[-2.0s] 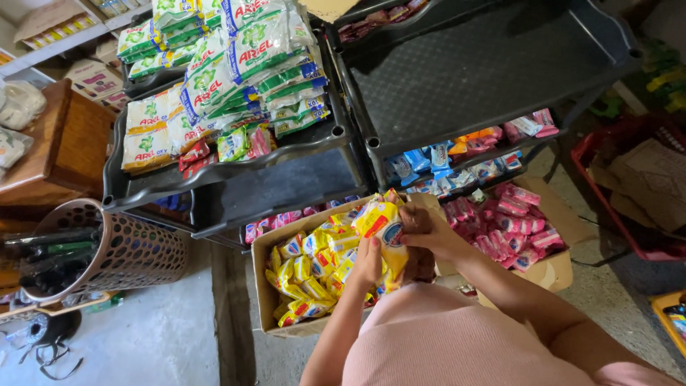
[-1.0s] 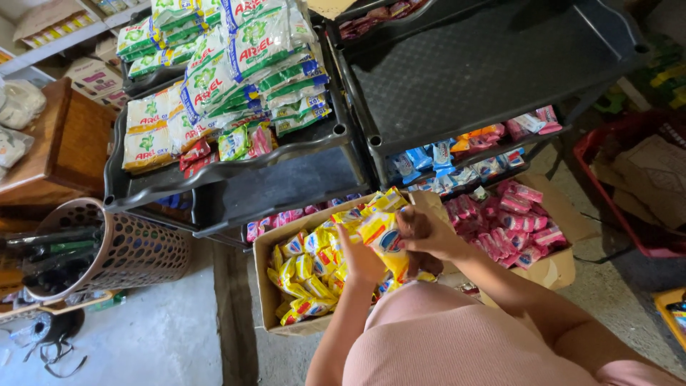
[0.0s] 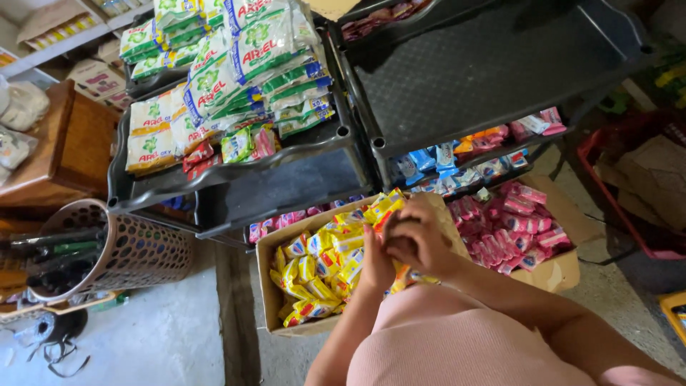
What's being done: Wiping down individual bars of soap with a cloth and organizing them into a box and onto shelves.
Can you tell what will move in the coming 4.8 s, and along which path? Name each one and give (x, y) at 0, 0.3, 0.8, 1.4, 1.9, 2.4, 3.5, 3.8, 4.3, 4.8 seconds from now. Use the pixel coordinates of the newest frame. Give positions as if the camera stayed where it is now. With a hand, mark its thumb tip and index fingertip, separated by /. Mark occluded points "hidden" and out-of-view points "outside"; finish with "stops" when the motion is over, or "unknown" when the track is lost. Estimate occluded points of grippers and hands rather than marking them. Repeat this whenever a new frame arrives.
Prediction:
strip of yellow soap packets: (382, 222) (393, 226) (378, 225) (380, 222) (379, 224) (381, 237) (379, 232) (366, 210) (380, 214) (382, 222)
brown cloth: (398, 236) (417, 217) (401, 235) (426, 232) (415, 248) (422, 256) (419, 256) (421, 255) (403, 209) (406, 221)
left hand: (362, 227)/(402, 219) (407, 252)/(407, 233) (394, 236)/(399, 222) (381, 235)/(387, 218) (376, 230)/(381, 213) (371, 229)/(370, 225) (347, 222)/(364, 217) (310, 205)/(347, 179) (401, 231)/(385, 202) (381, 229)/(395, 218)
right hand: (388, 250)/(391, 229) (419, 204)/(414, 179) (405, 238)/(397, 219) (433, 213)/(410, 216) (412, 260)/(405, 244) (419, 245)/(409, 242) (405, 250)/(401, 245) (405, 242)/(403, 240) (405, 216)/(406, 191) (404, 199)/(414, 181)

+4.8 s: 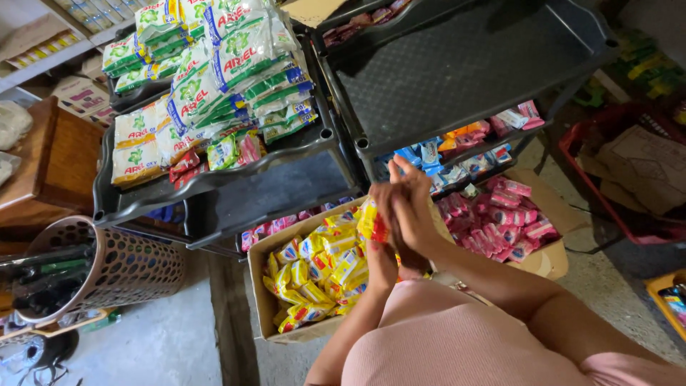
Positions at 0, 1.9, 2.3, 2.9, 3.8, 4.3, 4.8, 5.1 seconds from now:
strip of yellow soap packets: (372, 223) (382, 234) (347, 237) (372, 297) (294, 337) (290, 349) (316, 320) (286, 320)
brown cloth: (394, 220) (409, 222) (395, 244) (345, 272) (303, 323) (315, 317) (311, 270) (345, 285)
left hand: (371, 229)/(384, 218) (351, 241)/(386, 223) (299, 230)/(333, 197) (305, 272)/(338, 233) (307, 351)/(307, 280) (331, 355)/(303, 285) (371, 347)/(329, 288) (333, 352)/(306, 275)
right hand: (391, 198)/(400, 180) (390, 238)/(411, 206) (389, 261)/(390, 230) (342, 290)/(324, 257) (312, 380)/(308, 321) (324, 315)/(308, 292) (306, 290)/(319, 269) (324, 296)/(302, 274)

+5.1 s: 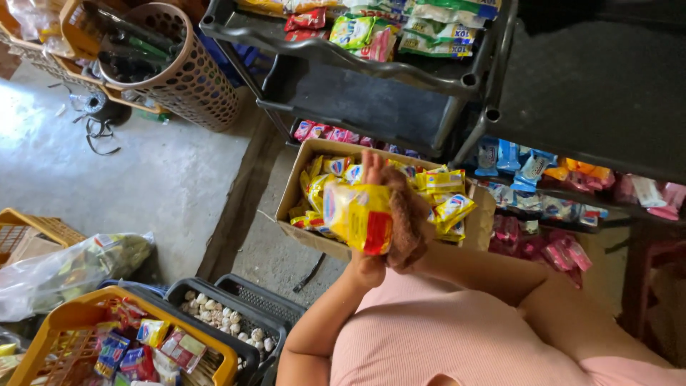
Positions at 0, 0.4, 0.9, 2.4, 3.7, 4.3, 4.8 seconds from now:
strip of yellow soap packets: (358, 217) (382, 202) (375, 203) (426, 160) (438, 202) (427, 154) (500, 107)
brown cloth: (405, 223) (428, 188) (460, 221) (429, 186) (466, 233) (481, 183) (519, 184)
left hand: (382, 273)/(400, 192) (404, 241)/(416, 203) (376, 226)/(409, 174) (397, 144)/(436, 123) (428, 164)/(460, 179) (405, 104)/(420, 96) (514, 103)/outside
right hand: (381, 218)/(375, 186) (408, 188)/(428, 168) (472, 210)/(432, 169) (426, 189)/(418, 175) (446, 139)/(452, 128) (475, 168)/(487, 151) (483, 182)/(519, 137)

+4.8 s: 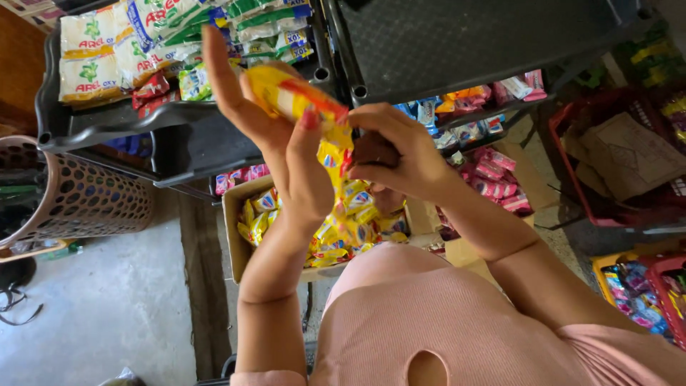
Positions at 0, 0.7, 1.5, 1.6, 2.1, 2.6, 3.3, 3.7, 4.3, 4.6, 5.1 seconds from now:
strip of yellow soap packets: (311, 116) (343, 161) (331, 187) (328, 185) (332, 206) (350, 200) (380, 196) (377, 198) (361, 200) (374, 198) (359, 182)
brown cloth: (377, 161) (415, 210) (400, 186) (397, 162) (345, 171) (365, 167) (393, 159) (397, 162) (378, 176) (394, 164) (377, 168)
left hand: (309, 113)/(210, 48) (350, 124)/(255, 44) (284, 157)/(305, 129) (282, 158)/(304, 131) (340, 201)/(319, 166) (368, 218)/(346, 172) (402, 210)/(397, 170) (384, 214)/(375, 175) (366, 231)/(364, 202) (382, 231)/(390, 205) (346, 206)/(350, 169)
right hand: (352, 175)/(350, 125) (394, 216)/(369, 183) (377, 162)/(373, 149) (395, 122)/(395, 128) (354, 172)/(342, 136) (384, 190)/(366, 191) (419, 162)/(408, 137) (389, 150)/(400, 134) (367, 213)/(364, 205) (366, 204)/(365, 190) (373, 183)/(366, 164)

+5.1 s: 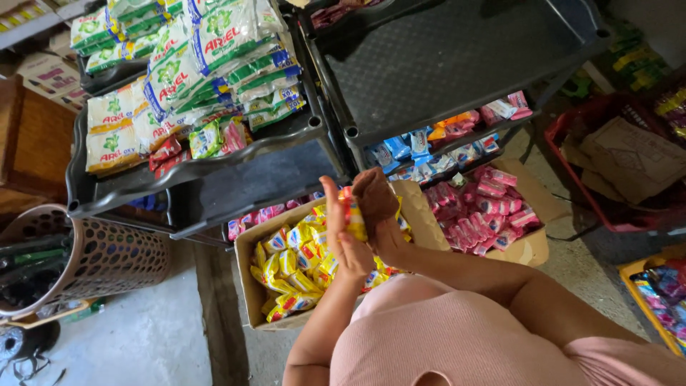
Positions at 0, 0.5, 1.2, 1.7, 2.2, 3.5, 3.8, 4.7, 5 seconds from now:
strip of yellow soap packets: (353, 216) (368, 218) (337, 183) (402, 167) (430, 173) (410, 161) (435, 125) (403, 28) (389, 41)
brown cloth: (375, 199) (364, 153) hidden hidden hidden (394, 221) stops
left hand: (343, 239)/(343, 204) (335, 231)/(353, 196) (295, 172)/(301, 120) (347, 212)/(384, 193) (408, 250)/(412, 226) (405, 143)/(389, 109) (420, 114)/(405, 77) outside outside
right hand: (373, 214)/(364, 197) (373, 167)/(367, 150) (344, 237)/(346, 170) (383, 201)/(375, 136) (440, 159)/(416, 121) (401, 217)/(425, 151) (423, 196)/(422, 166) (418, 90)/(422, 77) (398, 96)/(407, 85)

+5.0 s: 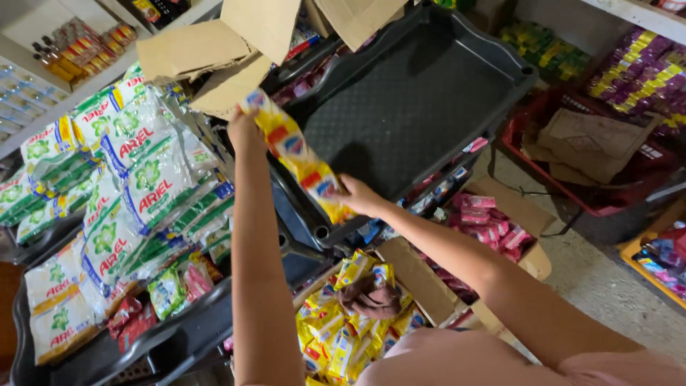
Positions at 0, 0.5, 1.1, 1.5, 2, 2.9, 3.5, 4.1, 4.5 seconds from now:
strip of yellow soap packets: (297, 155) (303, 173) (308, 184) (307, 184) (310, 184) (297, 183) (297, 183) (297, 183) hidden
brown cloth: (371, 298) (371, 298) (371, 298) (371, 298) (371, 298) (371, 298) (371, 298) (351, 297) (375, 323)
left hand: (256, 108)/(240, 102) (270, 139)/(247, 125) (312, 154)/(293, 141) (318, 155)/(302, 138) (315, 152)/(300, 136) (350, 166)/(336, 146) (375, 293)/(366, 268) (363, 339)/(329, 316) (364, 355)/(348, 339)
right hand: (324, 201)/(331, 182) (328, 204)/(323, 178) (330, 219)/(329, 198) (329, 216)/(315, 189) (329, 222)/(335, 203) (321, 235)/(316, 197) (355, 214)/(357, 210) (361, 325)/(356, 302) (366, 348)/(349, 314)

